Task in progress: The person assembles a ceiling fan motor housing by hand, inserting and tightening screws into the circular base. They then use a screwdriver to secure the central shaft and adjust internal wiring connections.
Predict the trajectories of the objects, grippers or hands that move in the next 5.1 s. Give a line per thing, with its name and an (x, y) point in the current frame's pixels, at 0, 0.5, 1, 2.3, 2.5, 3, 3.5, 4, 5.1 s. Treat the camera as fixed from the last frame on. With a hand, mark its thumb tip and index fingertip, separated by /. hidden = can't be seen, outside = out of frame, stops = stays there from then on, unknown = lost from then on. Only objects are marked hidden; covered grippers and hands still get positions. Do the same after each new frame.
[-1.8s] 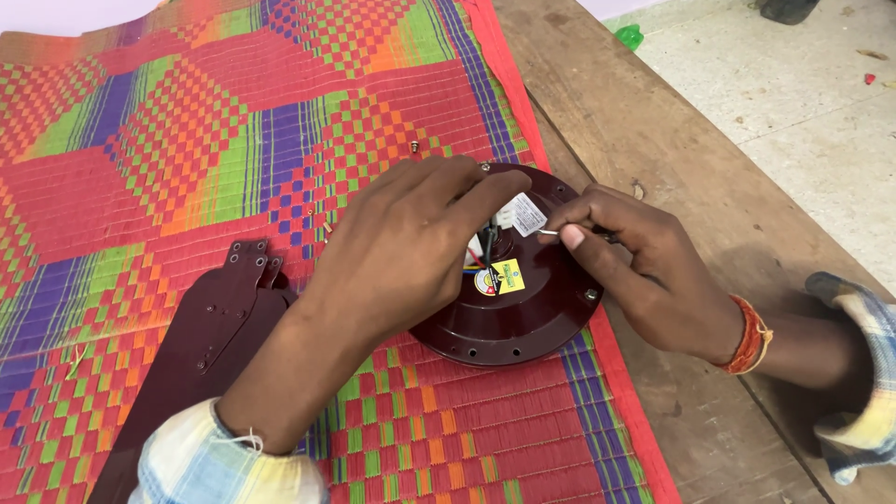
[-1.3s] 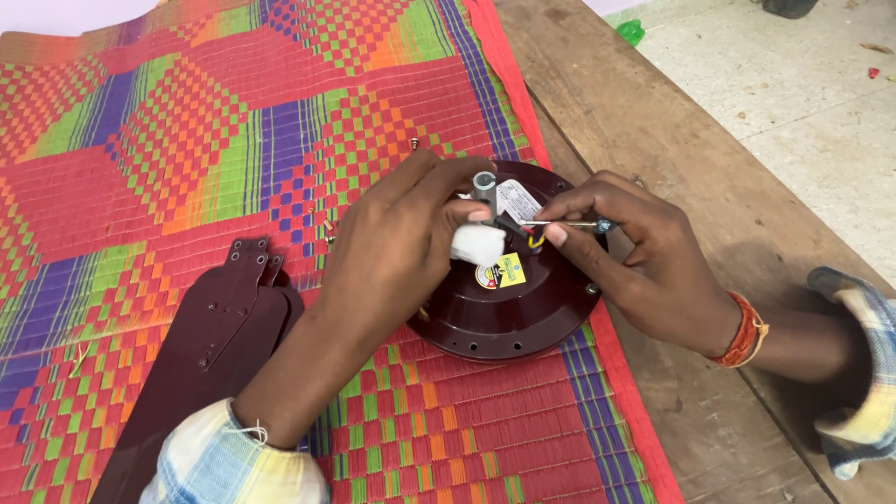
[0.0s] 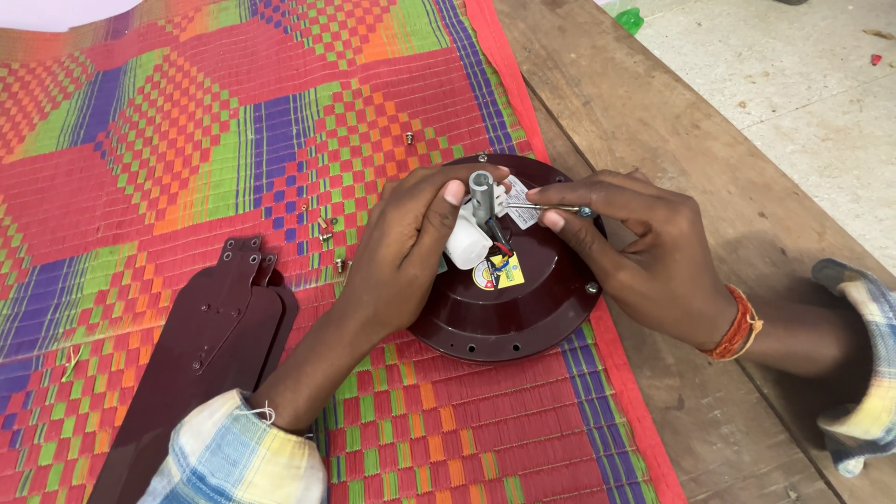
small blue-handled screwdriver: (571, 209) (570, 215) (568, 214) (558, 204) (518, 200) (514, 200) (509, 201) (535, 207) (534, 208)
left hand: (459, 181)/(498, 173) (458, 185)/(496, 171) (453, 203)/(495, 169) (468, 207)/(495, 168) (468, 208)/(498, 168) (473, 219)/(503, 172) (466, 218)/(499, 177) (460, 223)/(496, 179) (459, 222)/(496, 179)
right hand: (548, 224)/(537, 196) (547, 225)/(541, 195) (549, 222)/(545, 201) (561, 233)/(528, 217) (571, 214)/(534, 202) (550, 214)/(532, 202) (571, 233)/(532, 206) (563, 232)/(554, 212) (562, 240)/(553, 217)

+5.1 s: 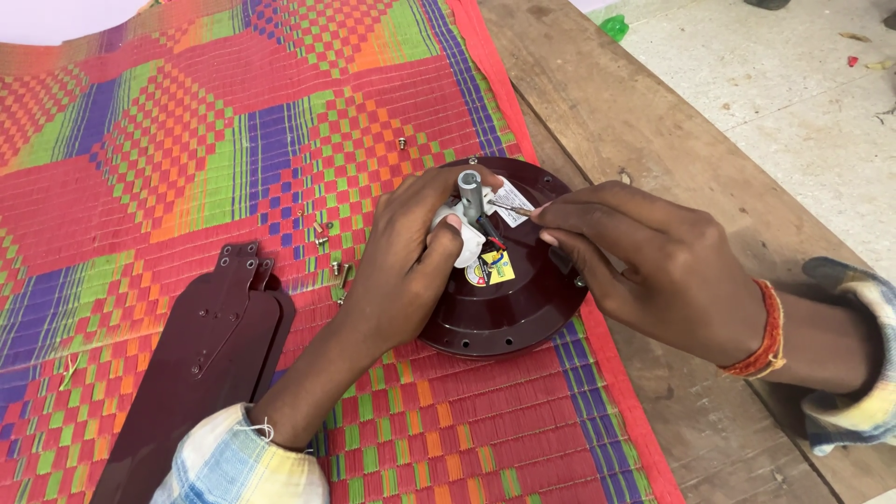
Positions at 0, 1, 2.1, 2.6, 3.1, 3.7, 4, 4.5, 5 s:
small blue-handled screwdriver: (526, 211) (511, 222) (512, 209) (517, 195) (515, 209) (513, 207) (501, 211) (498, 210) hidden
left hand: (453, 227)/(488, 183) (452, 223)/(487, 179) (450, 216)/(486, 182) (446, 220)/(485, 179) (448, 217)/(484, 180) (449, 218)/(485, 178) (452, 213)/(483, 175) (454, 214)/(478, 174) (476, 227)/(455, 174)
right hand: (555, 242)/(546, 219) (551, 266)/(533, 235) (529, 248)/(533, 211) (553, 225)/(542, 200) (556, 239)/(536, 217) (555, 239)/(532, 215) (550, 264)/(524, 224) (553, 264)/(519, 215) (549, 252)/(514, 214)

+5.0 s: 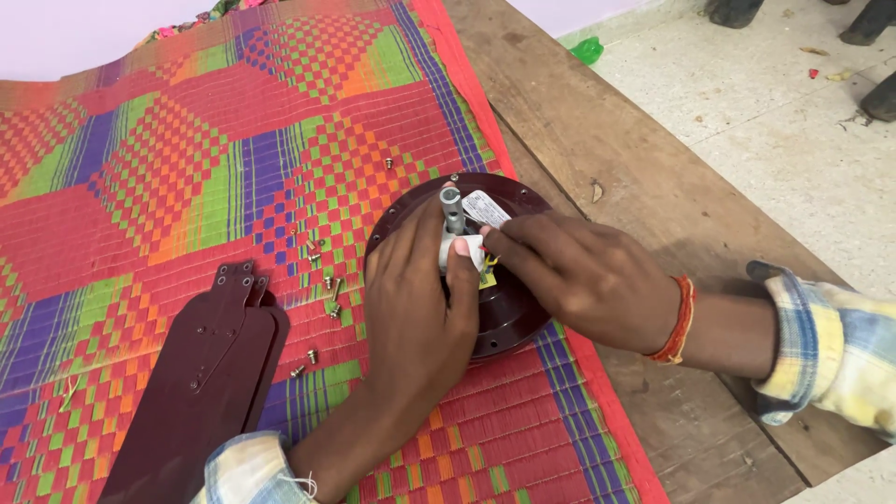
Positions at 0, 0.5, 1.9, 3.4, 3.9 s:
right hand: (531, 265)/(496, 231) (514, 272)/(494, 246) (496, 284)/(533, 263) (526, 267)/(503, 231) (508, 264)/(512, 221)

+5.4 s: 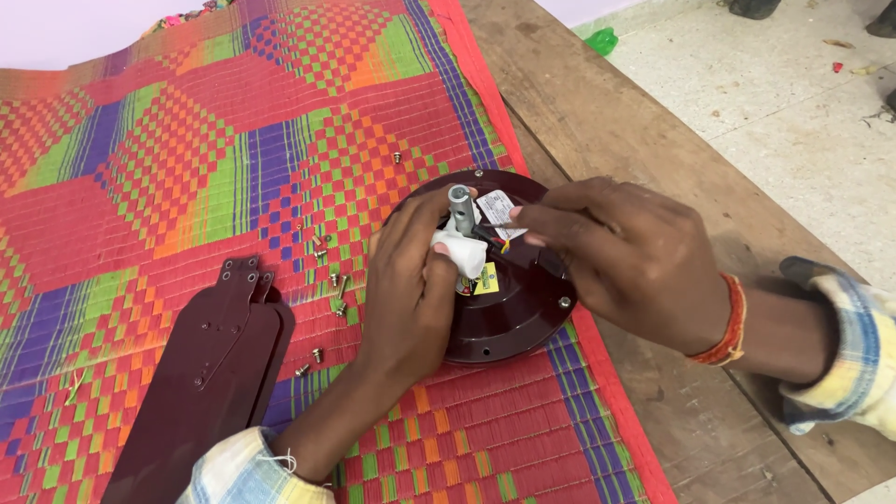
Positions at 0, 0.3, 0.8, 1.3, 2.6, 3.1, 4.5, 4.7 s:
small blue-handled screwdriver: (510, 225) (511, 214) (513, 217) (513, 217) (523, 259) hidden (545, 196) (570, 204)
right hand: (550, 237)/(526, 220) (541, 227)/(533, 214) (544, 229)/(539, 217) (535, 234)/(535, 218) (510, 276)/(519, 237) (522, 276)/(511, 251) (576, 171)/(553, 161) (576, 158)/(541, 163)

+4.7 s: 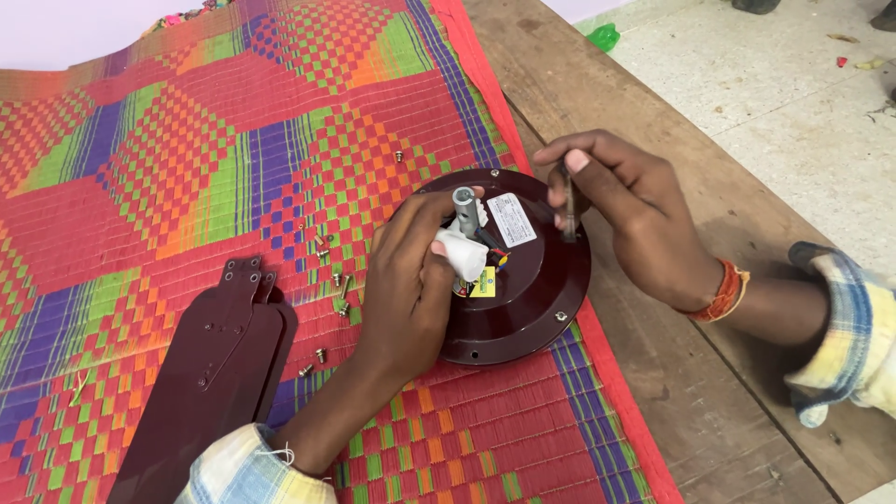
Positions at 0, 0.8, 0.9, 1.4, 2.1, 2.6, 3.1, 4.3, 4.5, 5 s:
maroon ceiling fan motor with shaft and capacitor: (487, 267) (491, 268) (491, 269) (491, 270) (492, 271) (489, 271) (481, 266) (464, 288) (458, 291) (407, 300)
small blue-handled screwdriver: (570, 203) (547, 206) (547, 206) (545, 204) (547, 204) (549, 200) (555, 207) (542, 333) (524, 349) (405, 380)
left hand: (441, 240)/(466, 197) (435, 230)/(466, 219) (434, 230)/(464, 220) (434, 239)/(466, 218) (434, 238)/(466, 220) (433, 239)/(466, 213) (437, 234)/(448, 197) (509, 351)/(434, 248) (490, 367)/(420, 262) (356, 394)/(297, 307)
right hand: (575, 157)/(540, 163) (507, 223)/(500, 201) (507, 222)/(501, 203) (507, 218)/(502, 204) (504, 222)/(503, 207) (509, 217)/(510, 205) (514, 218)/(517, 206) (500, 298)/(503, 291) (484, 318)/(482, 306) (378, 356)/(369, 335)

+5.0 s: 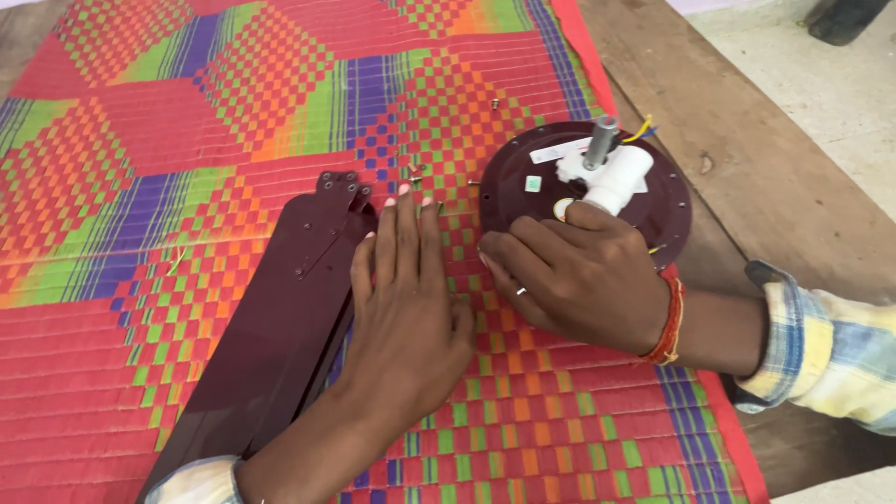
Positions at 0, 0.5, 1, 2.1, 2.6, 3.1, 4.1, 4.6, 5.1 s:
maroon ceiling fan motor with shaft and capacitor: (585, 200) (585, 200) (585, 200) (639, 176) (651, 164) (651, 166) (649, 172) stops
small blue-handled screwdriver: (521, 291) (466, 272) (565, 296) (729, 205) (728, 274) (708, 274) (733, 222) (720, 226) (724, 228)
left hand: (456, 301)/(419, 205) (419, 305)/(386, 224) (445, 302)/(416, 223) (630, 253)/(598, 142) (612, 242)/(602, 138) (601, 226)/(594, 129) (603, 242)/(606, 140) (606, 241)/(612, 140) (596, 216)/(604, 127)
right hand: (496, 265)/(495, 241) (459, 258)/(447, 225) (534, 273)/(536, 252) (667, 185)/(680, 152) (664, 241)/(653, 214) (650, 256)/(636, 209) (677, 185)/(663, 149) (675, 193)/(654, 161) (673, 197)/(654, 174)

